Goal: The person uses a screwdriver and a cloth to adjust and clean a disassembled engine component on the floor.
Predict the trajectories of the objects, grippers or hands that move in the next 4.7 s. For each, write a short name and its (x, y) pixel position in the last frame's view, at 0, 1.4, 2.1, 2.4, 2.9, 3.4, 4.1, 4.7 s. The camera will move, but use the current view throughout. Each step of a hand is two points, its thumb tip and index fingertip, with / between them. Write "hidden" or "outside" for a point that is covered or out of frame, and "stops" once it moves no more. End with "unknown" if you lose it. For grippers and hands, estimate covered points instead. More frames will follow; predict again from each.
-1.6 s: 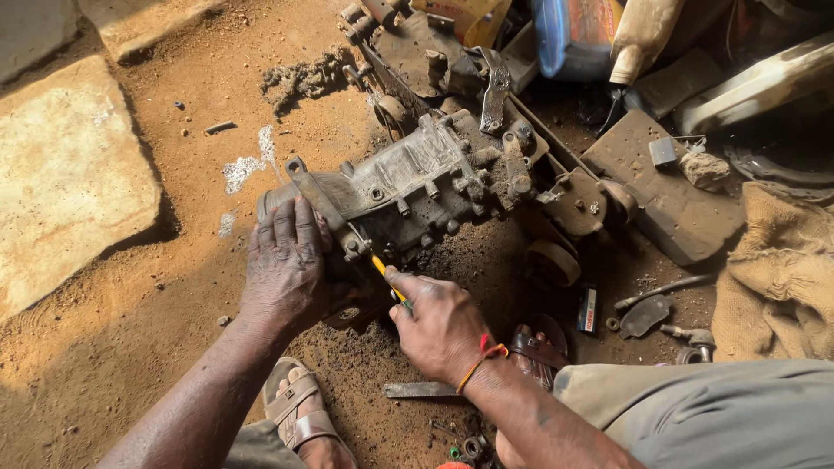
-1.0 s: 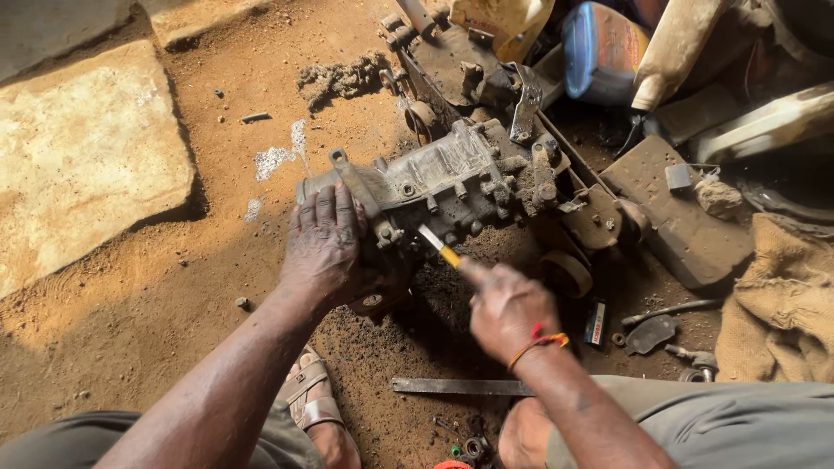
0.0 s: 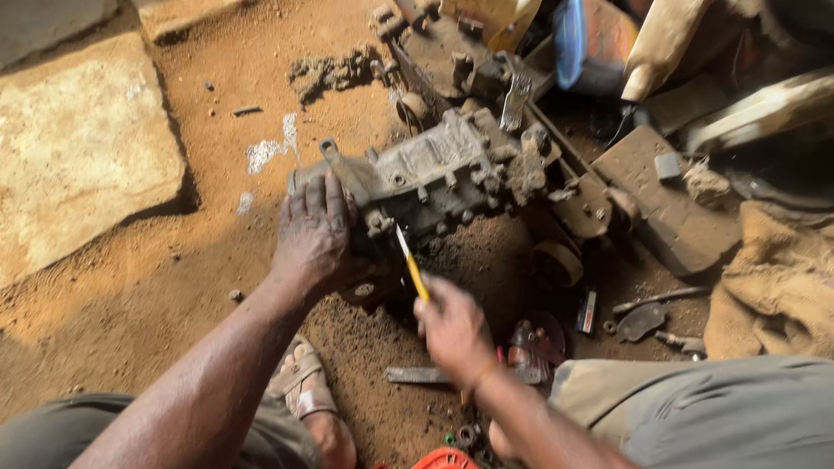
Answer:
green-handled screwdriver with yellow shaft: (424, 292) (425, 275) (442, 148) (440, 143) (443, 137) (440, 147) (451, 148) (447, 149)
left hand: (346, 226)/(330, 172) (347, 224)/(334, 178) (359, 218)/(342, 177) (358, 227)/(340, 174) (354, 217)/(342, 174) (361, 225)/(339, 177) (363, 227)/(338, 171) (355, 216)/(339, 172)
right hand: (420, 310)/(423, 279) (424, 291)/(424, 264) (467, 91)/(454, 113) (432, 128)/(436, 120) (429, 156)/(435, 156) (422, 169)/(428, 166) (429, 162)/(436, 161) (426, 167)/(431, 167)

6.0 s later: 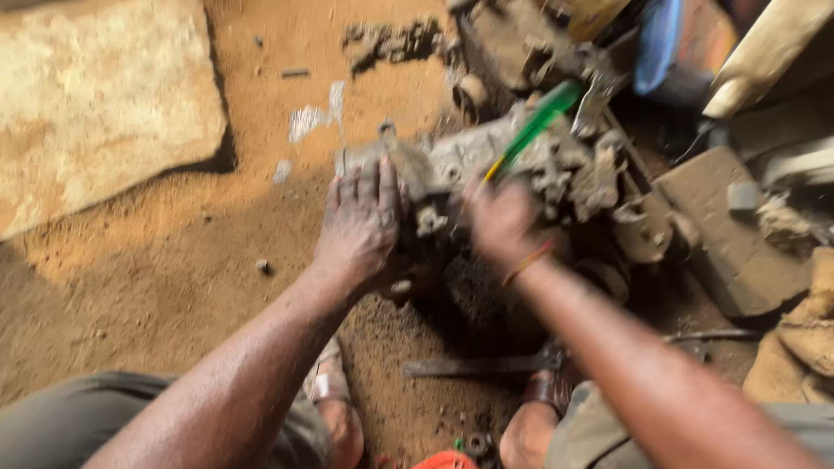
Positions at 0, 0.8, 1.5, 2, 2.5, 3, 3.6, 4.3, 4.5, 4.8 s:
green-handled screwdriver with yellow shaft: (506, 162) (497, 157) (518, 175) (546, 157) (504, 179) (533, 156) (533, 166) (504, 193) (511, 176) (530, 135)
left hand: (388, 219)/(386, 156) (409, 234)/(379, 159) (423, 246)/(375, 158) (410, 225)/(377, 152) (403, 228)/(381, 157) (418, 255)/(380, 158) (386, 209)/(382, 156) (408, 235)/(379, 162) (388, 214)/(386, 155) (406, 239)/(383, 160)
right hand: (473, 179)/(474, 186) (473, 187)/(483, 172) (485, 179)/(503, 171) (499, 175)/(502, 182) (476, 186)/(481, 187) (487, 168)/(495, 167) (490, 174)/(503, 174) (474, 193)/(481, 187) (480, 197)/(485, 199) (485, 153)/(510, 131)

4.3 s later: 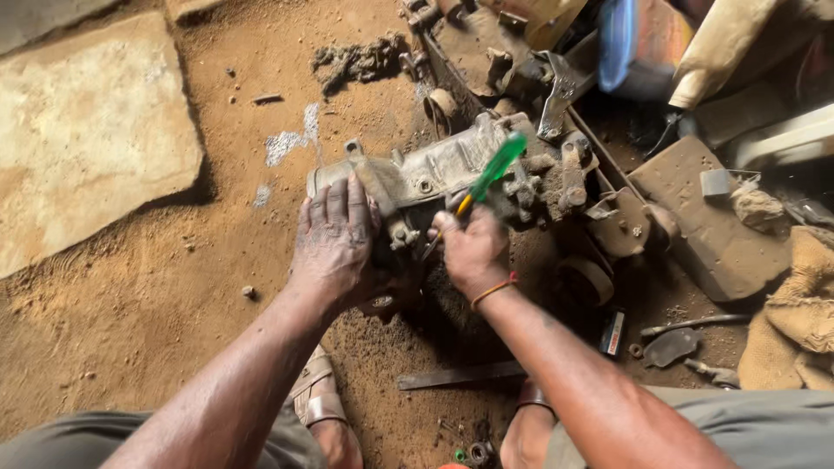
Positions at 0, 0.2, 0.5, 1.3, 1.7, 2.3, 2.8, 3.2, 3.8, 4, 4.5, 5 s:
green-handled screwdriver with yellow shaft: (472, 197) (478, 180) (490, 139) (441, 151) (444, 151) (475, 188) (485, 128) (486, 124) (494, 134) (493, 130) (449, 113) (442, 125)
left hand: (383, 245)/(349, 176) (363, 226)/(355, 169) (382, 248)/(352, 173) (383, 225)/(356, 171) (378, 215)/(355, 163) (378, 216)/(354, 167) (370, 205)/(357, 160) (371, 220)/(361, 161) (370, 213)/(356, 159) (376, 221)/(354, 164) (361, 220)/(356, 164) (376, 222)/(354, 163)
right hand: (443, 198)/(449, 192) (450, 202)/(455, 203) (449, 159)/(471, 137) (433, 163)/(444, 152) (426, 173)/(440, 161) (437, 201)/(445, 195) (454, 148)/(458, 146) (445, 158)/(446, 153) (451, 164)/(456, 158) (451, 162)/(457, 155) (427, 139)/(436, 120) (443, 70)/(446, 81)

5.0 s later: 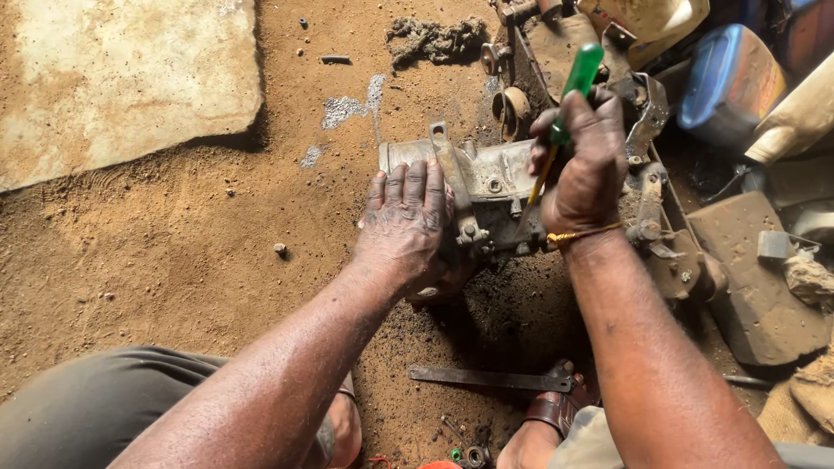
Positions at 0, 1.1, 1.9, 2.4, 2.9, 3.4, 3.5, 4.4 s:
green-handled screwdriver with yellow shaft: (554, 147) (570, 154) (554, 157) (522, 188) (596, 186) (560, 230) (562, 259) (499, 364)
left hand: (440, 226)/(433, 161) (428, 216)/(433, 158) (425, 215)/(431, 155) (438, 201)/(429, 149) (431, 205)/(432, 149) (430, 205)/(431, 156) (435, 204)/(430, 158) (446, 229)/(426, 163)
right hand: (577, 92)/(570, 102) (661, 92)/(588, 132) (644, 99)/(572, 141) (659, 88)/(590, 135) (709, 131)/(630, 161) (615, 202)/(569, 199) (610, 240)/(562, 235) (491, 374)/(501, 344)

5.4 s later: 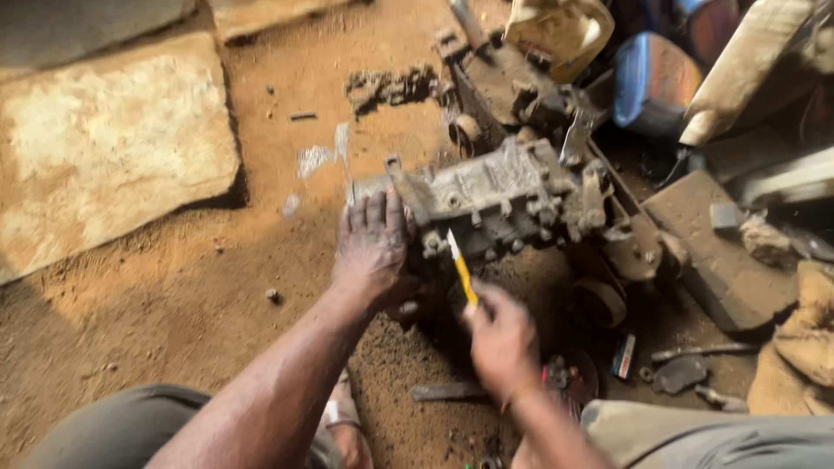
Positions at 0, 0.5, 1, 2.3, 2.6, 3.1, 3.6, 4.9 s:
green-handled screwdriver with yellow shaft: (473, 300) (476, 283) (547, 231) (560, 223) (564, 228) (567, 250) (569, 244) (499, 280)
left hand: (406, 231)/(388, 184) (389, 228)/(382, 182) (401, 235)/(381, 186) (386, 235)/(368, 171) (407, 268)/(368, 169) (404, 262)/(368, 180) (406, 252)/(367, 176) (452, 192)/(439, 188)
right hand: (468, 307)/(472, 284) (472, 293)/(476, 268) (578, 260)/(552, 234) (578, 256)/(560, 223) (579, 246)/(561, 216) (566, 255)/(556, 227) (565, 250)/(557, 222) (532, 293)/(511, 268)

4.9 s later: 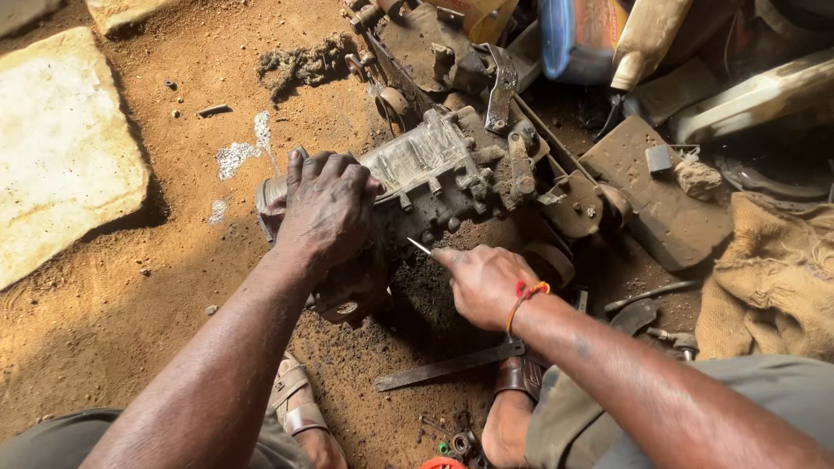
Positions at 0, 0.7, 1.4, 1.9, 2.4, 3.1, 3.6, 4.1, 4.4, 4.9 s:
green-handled screwdriver with yellow shaft: (440, 259) (483, 219) (418, 194) (341, 156) (338, 147) (326, 145) (321, 148) stops
dirty pink cloth: (326, 208) (396, 192) (447, 203) (471, 177) (453, 177) (420, 195) (414, 198) (435, 204) stops
left hand: (376, 178)/(366, 176) (445, 166)/(440, 174) (400, 143)/(418, 168) (379, 142)/(390, 137) (385, 156)/(386, 126) (371, 148)/(382, 132) (367, 149)/(376, 146) stops
right hand: (473, 266)/(451, 245) (456, 222)/(469, 195) (462, 192)/(452, 172) (453, 221)/(463, 178) (451, 206)/(441, 186) (409, 213)/(407, 202) (399, 233)/(391, 215) (391, 222)/(392, 216) (396, 222)/(400, 226) (383, 225)/(392, 217)

